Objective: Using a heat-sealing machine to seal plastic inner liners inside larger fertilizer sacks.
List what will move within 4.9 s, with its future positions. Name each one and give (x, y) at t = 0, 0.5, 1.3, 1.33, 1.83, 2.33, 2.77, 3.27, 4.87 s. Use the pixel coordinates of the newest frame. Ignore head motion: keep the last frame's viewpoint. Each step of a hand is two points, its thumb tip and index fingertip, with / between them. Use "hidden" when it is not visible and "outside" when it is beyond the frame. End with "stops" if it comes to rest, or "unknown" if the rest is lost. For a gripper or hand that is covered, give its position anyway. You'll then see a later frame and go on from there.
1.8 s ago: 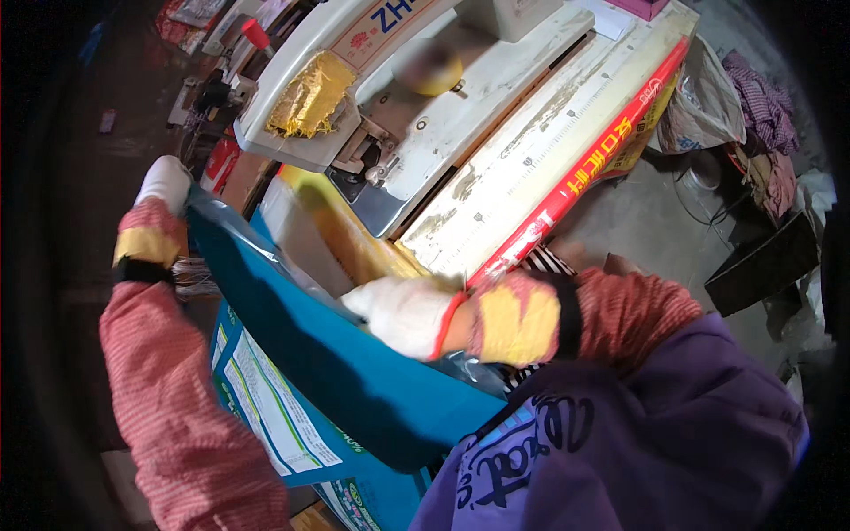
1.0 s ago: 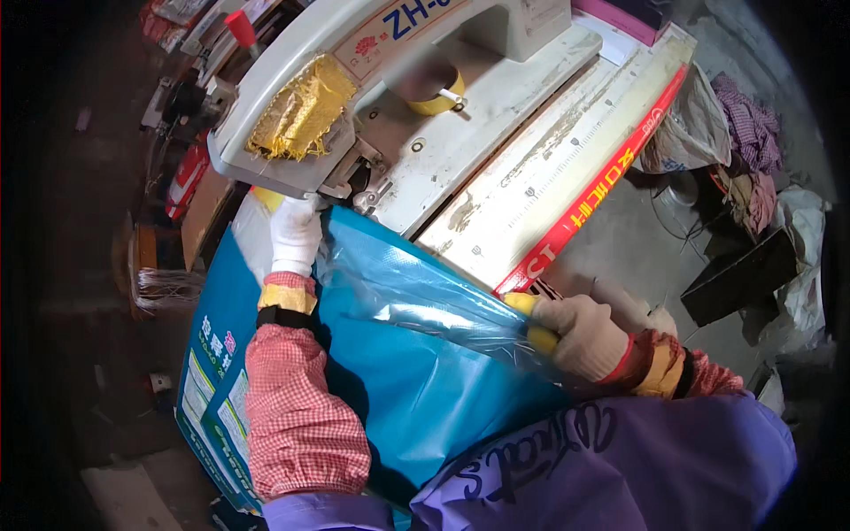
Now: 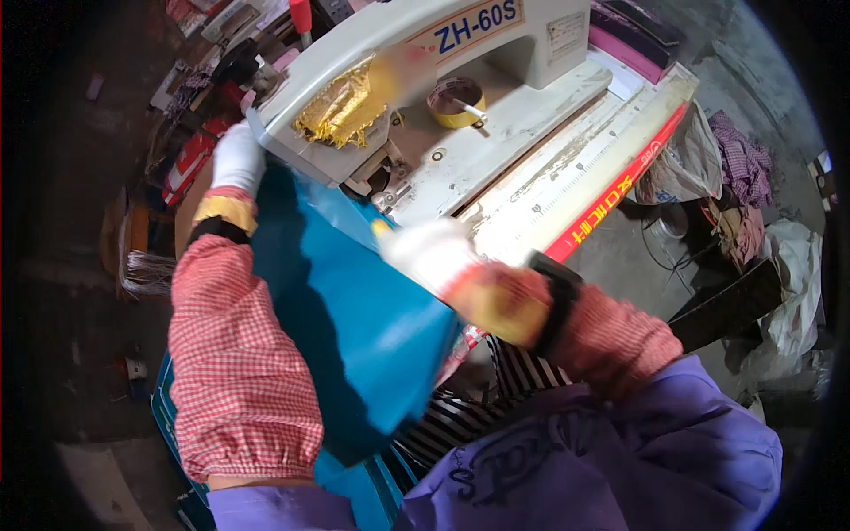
teal fertilizer sack with clear liner: (352, 325) (367, 390) (338, 314) (339, 316) (277, 230) (248, 253) (257, 273) (272, 313) (191, 281)
left hand: (258, 131)/(262, 126) (415, 282)/(412, 246) (434, 511)/(426, 505) (458, 501)/(447, 496) (401, 396)/(358, 379) (440, 393)/(398, 381) (484, 417)/(448, 415) (506, 445)/(498, 436) (274, 378)/(269, 375)
right hand: (392, 250)/(403, 248) (468, 205)/(471, 192) (419, 261)/(415, 260) (418, 273)/(413, 272) (351, 267)/(359, 266) (347, 275)/(359, 264) (366, 243)/(375, 248) (435, 248)/(423, 279) (349, 254)/(327, 233)

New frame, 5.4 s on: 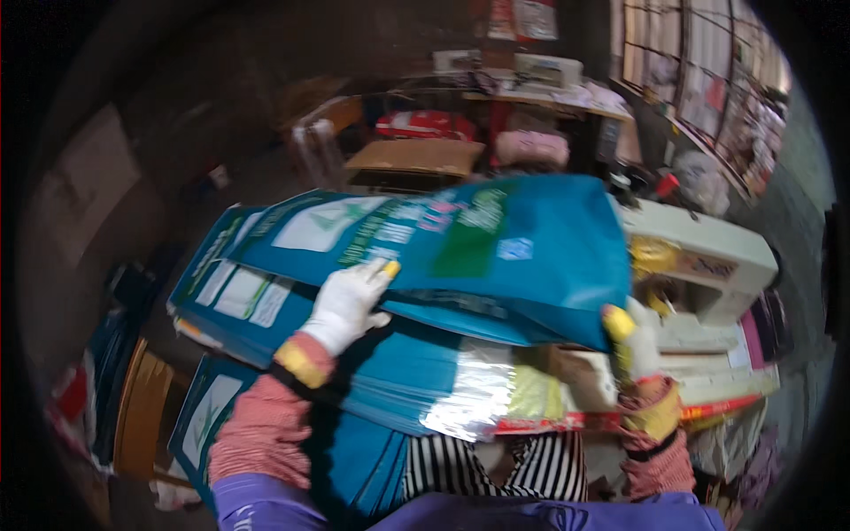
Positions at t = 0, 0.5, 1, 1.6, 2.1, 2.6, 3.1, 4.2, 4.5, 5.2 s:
teal fertilizer sack with clear liner: (438, 246) (365, 281) (373, 339) (279, 368) (262, 373) (300, 366) (300, 393) (282, 467) stops
teal fertilizer sack with clear liner: (365, 352) (365, 352) (365, 352) (365, 352) (365, 352) (365, 352) (365, 352) (365, 352) (365, 352) (354, 282)
left hand: (387, 308)/(395, 264) (328, 308)/(328, 311) (343, 462)/(311, 430) (326, 496)/(329, 484) (312, 494)/(320, 481) (315, 516)/(323, 498) (274, 452)/(282, 472) outside (397, 427)/(382, 425) (468, 404)/(468, 400)
right hand: (607, 308)/(603, 297) (548, 385)/(549, 380) (505, 377)/(502, 364) (414, 357)/(406, 341) (397, 432)/(387, 422) (400, 470)/(385, 463) (488, 347)/(474, 325) (432, 429)/(421, 420) (461, 436)/(464, 426) (490, 329)/(477, 350)

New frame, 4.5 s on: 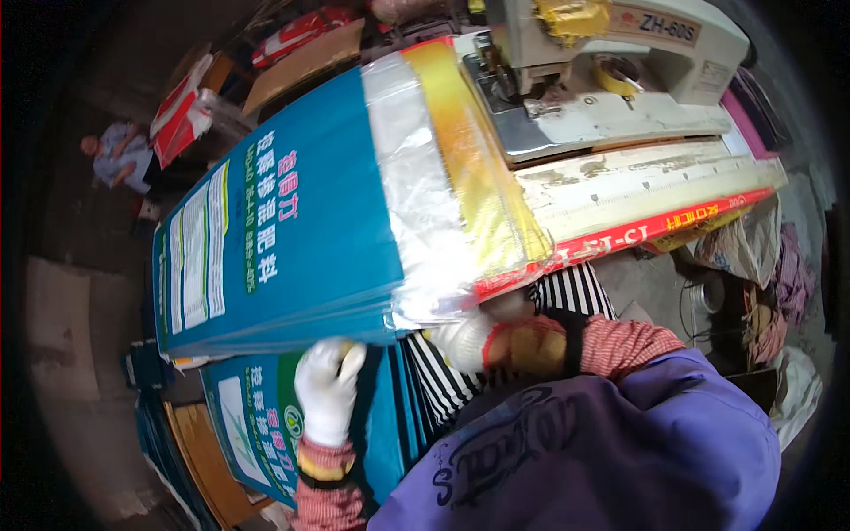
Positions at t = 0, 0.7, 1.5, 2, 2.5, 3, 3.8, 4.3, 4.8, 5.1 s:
teal fertilizer sack with clear liner: (286, 219) (266, 225) (245, 223) (272, 259) (273, 258) (271, 314) (302, 262) (296, 265) (296, 301) (410, 300)
left hand: (363, 349)/(350, 353) (418, 288)/(414, 283) (291, 204)/(292, 211) (123, 325)/(125, 342) (407, 363)/(401, 352) (358, 146)/(370, 129) outside outside outside/(366, 1) (459, 87)/(465, 80)
right hand: (454, 313)/(452, 301) (400, 188)/(405, 218) (340, 230)/(340, 222) (342, 172)/(344, 169) (334, 177)/(339, 151) (300, 253)/(320, 210) (474, 275)/(474, 254) (533, 208)/(546, 175) (453, 213)/(440, 188) (582, 282)/(568, 275)

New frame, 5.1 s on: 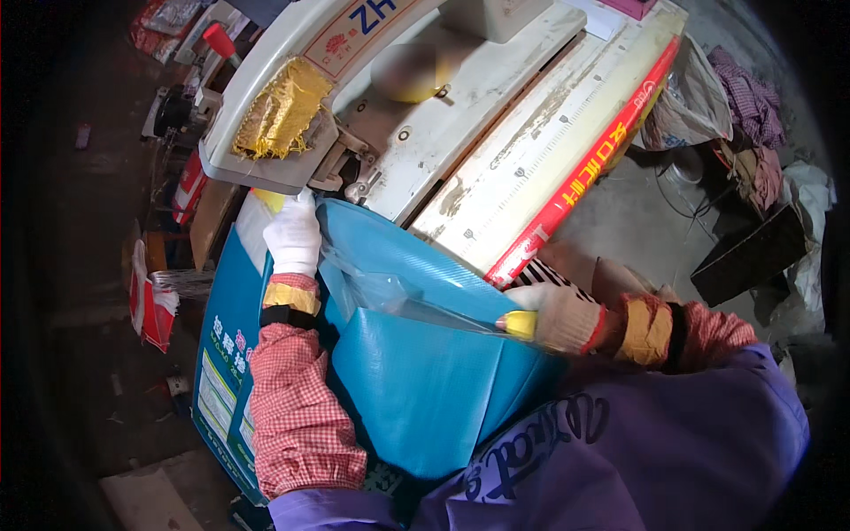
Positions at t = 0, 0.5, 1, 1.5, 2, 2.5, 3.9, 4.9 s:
teal fertilizer sack with clear liner: (412, 365) (409, 362) (363, 333) (341, 341) (299, 342) (284, 339) (257, 325) (247, 276)
left hand: (300, 207)/(301, 194) (306, 208)/(309, 193) (262, 176)/(253, 170) (303, 227)/(299, 207) (320, 451)/(264, 442) (501, 441)/(483, 433) (367, 476)/(351, 474) (388, 353)/(396, 322)
right hand: (495, 332)/(483, 325) (517, 322)/(507, 312) (414, 285)/(431, 280) (374, 240)/(360, 236) (372, 254)/(363, 243) (419, 272)/(428, 275) (356, 279)/(356, 268) (398, 235)/(401, 243)

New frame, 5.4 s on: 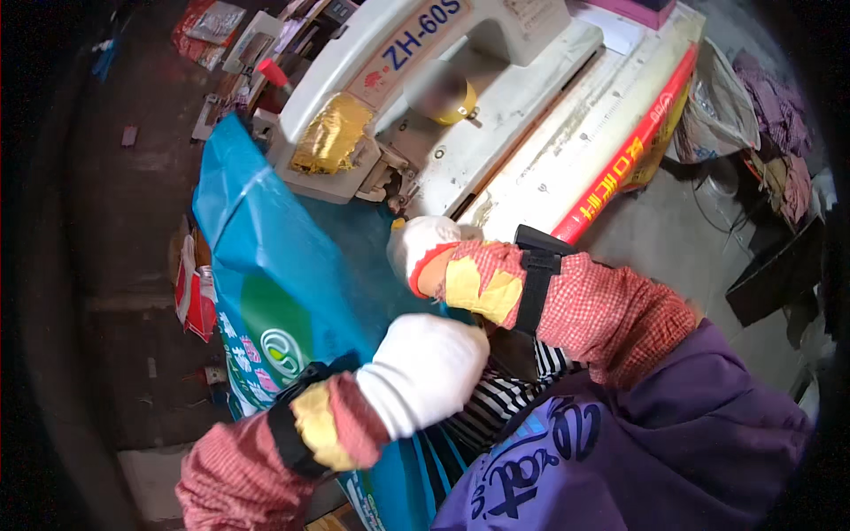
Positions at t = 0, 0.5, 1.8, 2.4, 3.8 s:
teal fertilizer sack with clear liner: (299, 292) (241, 253) (226, 302) (329, 380) (331, 453)
left hand: (472, 355)/(458, 357) (358, 248)/(355, 250) (242, 439)/(219, 426) (268, 449)/(267, 445) outside
right hand: (410, 253)/(418, 256) (378, 280)/(365, 243) (369, 218)/(360, 187) (413, 430)/(397, 424) (382, 397)/(383, 397)

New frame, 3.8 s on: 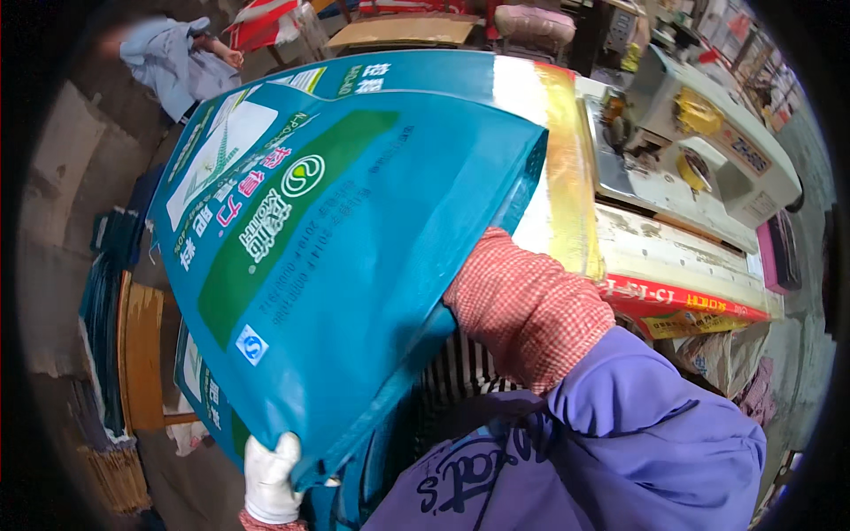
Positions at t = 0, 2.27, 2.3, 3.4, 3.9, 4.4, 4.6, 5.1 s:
teal fertilizer sack with clear liner: (319, 239) (208, 485) (211, 480) (289, 387) (295, 356) (355, 289) stops
teal fertilizer sack with clear liner: (372, 80) (372, 80) (372, 80) (372, 80) (372, 80) (372, 80) (372, 80) (396, 117)
left hand: (299, 436)/(306, 413) (230, 518)/(236, 505) (233, 515)/(239, 502) (273, 463)/(273, 469) (286, 437)/(270, 437) (412, 268)/(411, 256) (504, 206)/(503, 195) (488, 222)/(491, 220)
right hand: (418, 246)/(413, 247) (334, 299)/(350, 287) (337, 302)/(354, 292) (396, 280)/(397, 265) (436, 264)/(418, 259) (459, 323)/(456, 319) (493, 352)/(481, 342) (521, 144)/(510, 165)

